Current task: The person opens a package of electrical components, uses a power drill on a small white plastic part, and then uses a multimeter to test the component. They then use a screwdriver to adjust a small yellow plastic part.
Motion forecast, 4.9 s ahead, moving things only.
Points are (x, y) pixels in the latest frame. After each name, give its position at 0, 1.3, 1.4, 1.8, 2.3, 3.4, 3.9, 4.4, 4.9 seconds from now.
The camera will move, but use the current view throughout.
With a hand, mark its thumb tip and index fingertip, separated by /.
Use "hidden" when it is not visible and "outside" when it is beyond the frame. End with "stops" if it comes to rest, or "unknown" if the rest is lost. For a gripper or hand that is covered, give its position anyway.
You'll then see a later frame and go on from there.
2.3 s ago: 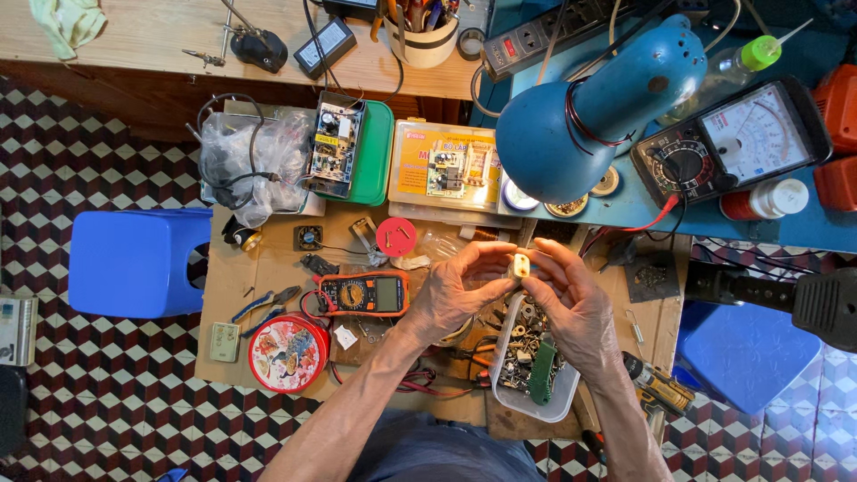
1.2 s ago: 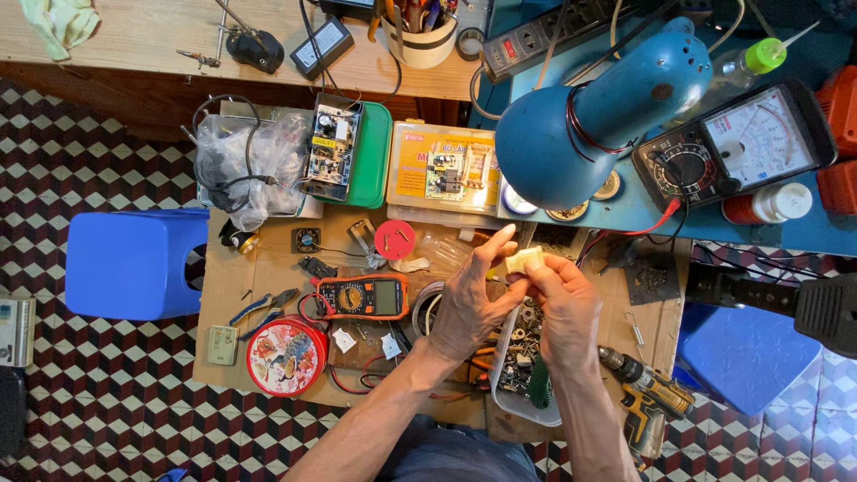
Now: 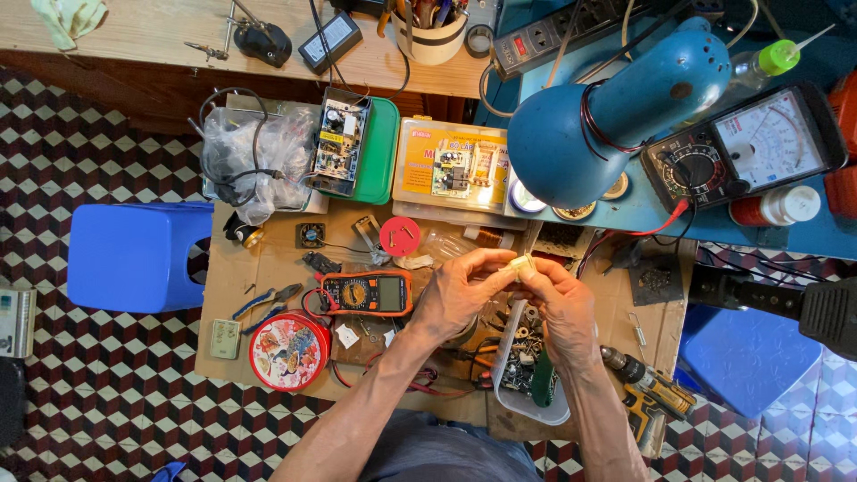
small cream plastic socket part: (522, 266) (507, 278) (506, 279) (507, 282) (506, 286) (501, 261) (491, 277) (478, 334) (458, 373)
left hand: (511, 276)/(510, 257) (491, 285)/(501, 264) (491, 287)/(501, 264) (492, 289)/(504, 266) (492, 292)/(502, 273) (497, 277)/(489, 260) (483, 293)/(481, 269) (472, 353)/(476, 332) (449, 392)/(455, 378)
right hand: (528, 273)/(518, 262) (515, 291)/(522, 271) (514, 291)/(521, 272) (515, 294)/(520, 277) (514, 299)/(519, 278) (509, 274)/(510, 259) (499, 293)/(500, 272) (483, 348)/(485, 333) (466, 390)/(469, 371)

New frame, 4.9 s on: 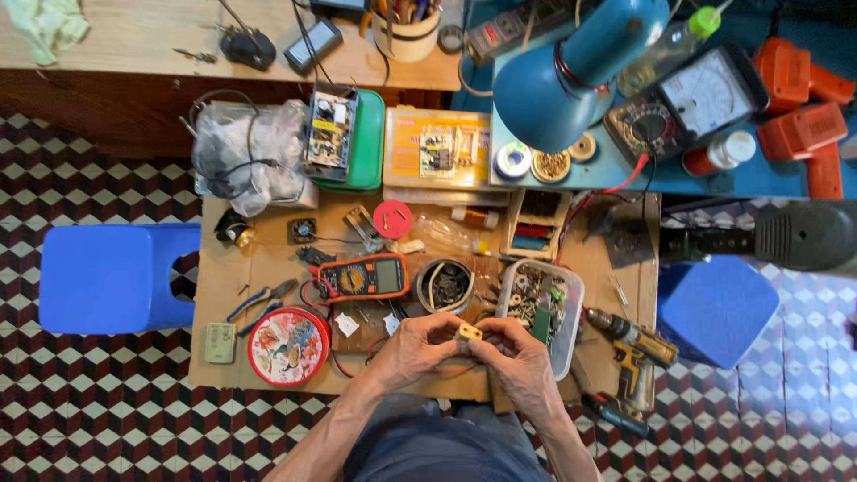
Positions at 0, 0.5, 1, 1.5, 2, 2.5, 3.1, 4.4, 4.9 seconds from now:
small cream plastic socket part: (469, 332) (407, 397) (336, 426) (293, 367) (286, 368) (318, 358) (383, 342) (509, 372) (548, 347)
clear plastic tub of screws and hardware: (540, 313) (540, 313) (540, 313) (540, 313) (536, 321) (554, 345) (609, 393) (679, 384) (642, 360)
left hand: (463, 346)/(467, 336) (413, 409)/(405, 395) (346, 434)/(344, 426) (301, 374)/(305, 365) (289, 377)/(295, 369) (323, 369)/(326, 359) (387, 354)/(389, 346) (505, 382)/(504, 364) (544, 356)/(539, 337)
right hand: (478, 348)/(478, 332) (473, 396)/(468, 377) (456, 379)/(458, 365) (482, 380)/(499, 362) (534, 352)/(531, 353) (553, 391)/(553, 393) (597, 445)/(592, 443) (665, 445)/(665, 442) (643, 420)/(637, 408)

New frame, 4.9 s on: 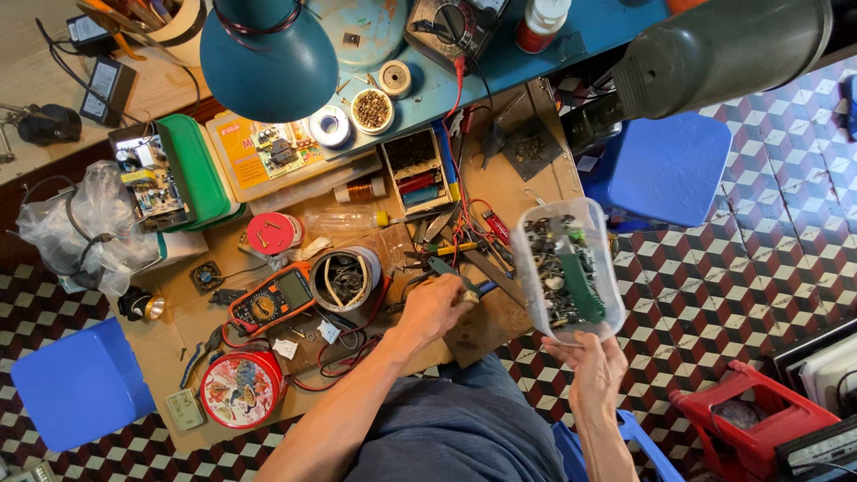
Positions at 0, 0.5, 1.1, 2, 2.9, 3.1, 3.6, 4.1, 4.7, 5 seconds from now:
small cream plastic socket part: (470, 296) (416, 280) (395, 330) (310, 271) (312, 267) (315, 270) (309, 274) (313, 274) stops
clear plastic tub of screws and hardware: (568, 272) (443, 268) stops
thin metal hand file: hidden hidden hidden hidden (345, 277) (359, 282) (345, 270) (331, 259) (326, 266) (324, 280)
left hand: (468, 306)/(458, 289) (425, 289)/(420, 292) (397, 342)/(391, 331) (312, 279)/(301, 267) (314, 275)/(306, 264) (314, 277)/(306, 267) (313, 277)/(303, 267) (317, 281)/(306, 272) (319, 278)/(303, 268) (321, 275)/(307, 267)
right hand: (583, 333)/(578, 322) (488, 317)/(481, 306) (498, 263)/(505, 266) (484, 291)/(488, 272) (356, 277)/(351, 255) (374, 291)/(378, 270) (345, 278)/(347, 274) (339, 278)/(342, 259) (336, 286)/(338, 265) (335, 303)/(335, 281)

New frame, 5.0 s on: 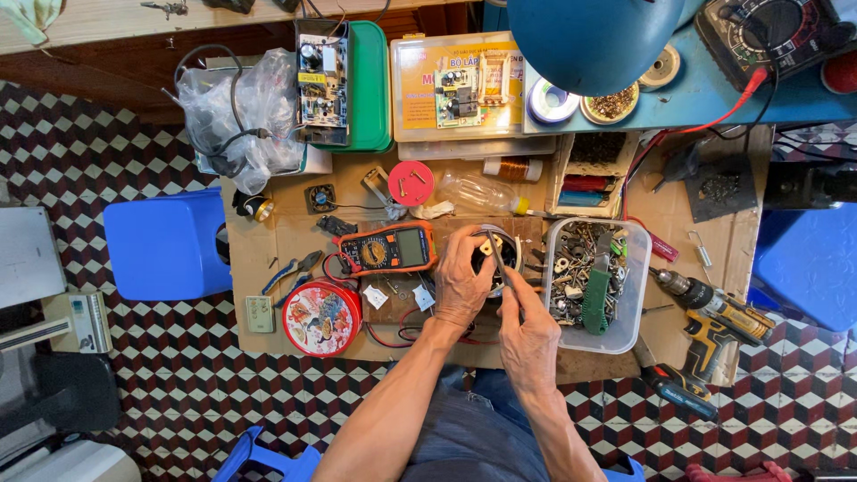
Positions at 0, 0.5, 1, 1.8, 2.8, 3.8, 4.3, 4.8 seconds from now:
small cream plastic socket part: (489, 246) (489, 251) (510, 243) (487, 231) (510, 240) (505, 251) (496, 255) (500, 257)
thin metal hand file: (501, 264) (522, 260) (529, 246) (541, 257) (529, 248) (517, 256) (520, 257) (519, 268)
left hand: (490, 254)/(481, 241) (492, 253)/(482, 240) (509, 251)/(505, 234) (487, 241)/(484, 226) (506, 248)/(506, 229) (500, 263)/(505, 240) (498, 262)/(495, 239) (498, 266)/(497, 244)
right hand: (507, 292)/(510, 269) (526, 293)/(530, 267) (533, 274)/(536, 251) (539, 285)/(547, 259) (539, 264)/(532, 247) (525, 280)/(519, 259) (527, 284)/(525, 264) (528, 295)/(526, 273)

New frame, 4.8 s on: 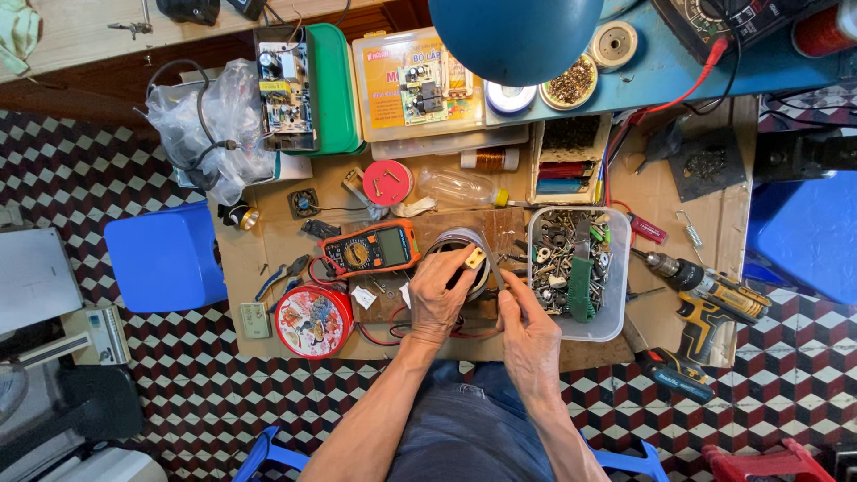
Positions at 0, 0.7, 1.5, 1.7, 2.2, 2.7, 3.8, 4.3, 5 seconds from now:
thin metal hand file: (495, 268) (493, 269) (483, 254) (483, 252) (491, 263) (489, 249) (492, 268) (491, 246) (491, 262)
right hand: (505, 296)/(503, 272) (501, 299)/(499, 276) (491, 289)/(492, 264) stops

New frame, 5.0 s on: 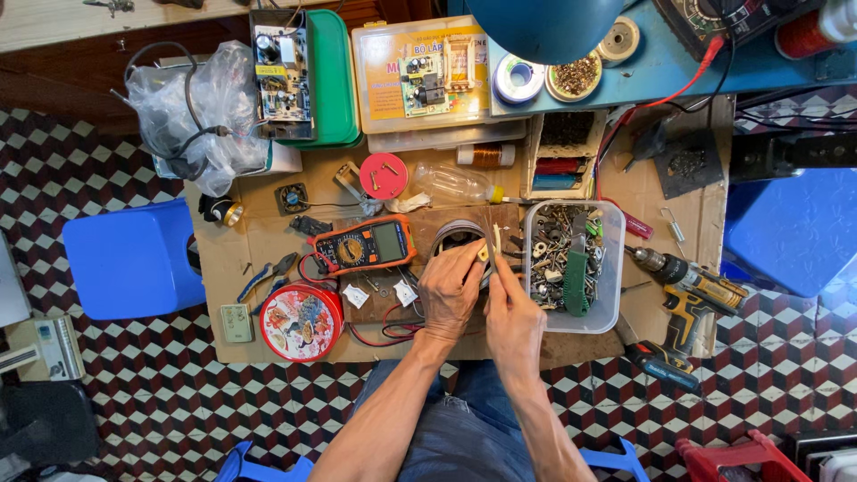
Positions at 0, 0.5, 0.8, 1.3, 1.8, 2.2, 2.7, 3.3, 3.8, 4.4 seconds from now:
thin metal hand file: (491, 252) (492, 236) (490, 237) (490, 258) (491, 236) (492, 255) (490, 230) (491, 231) (491, 249) (491, 255)

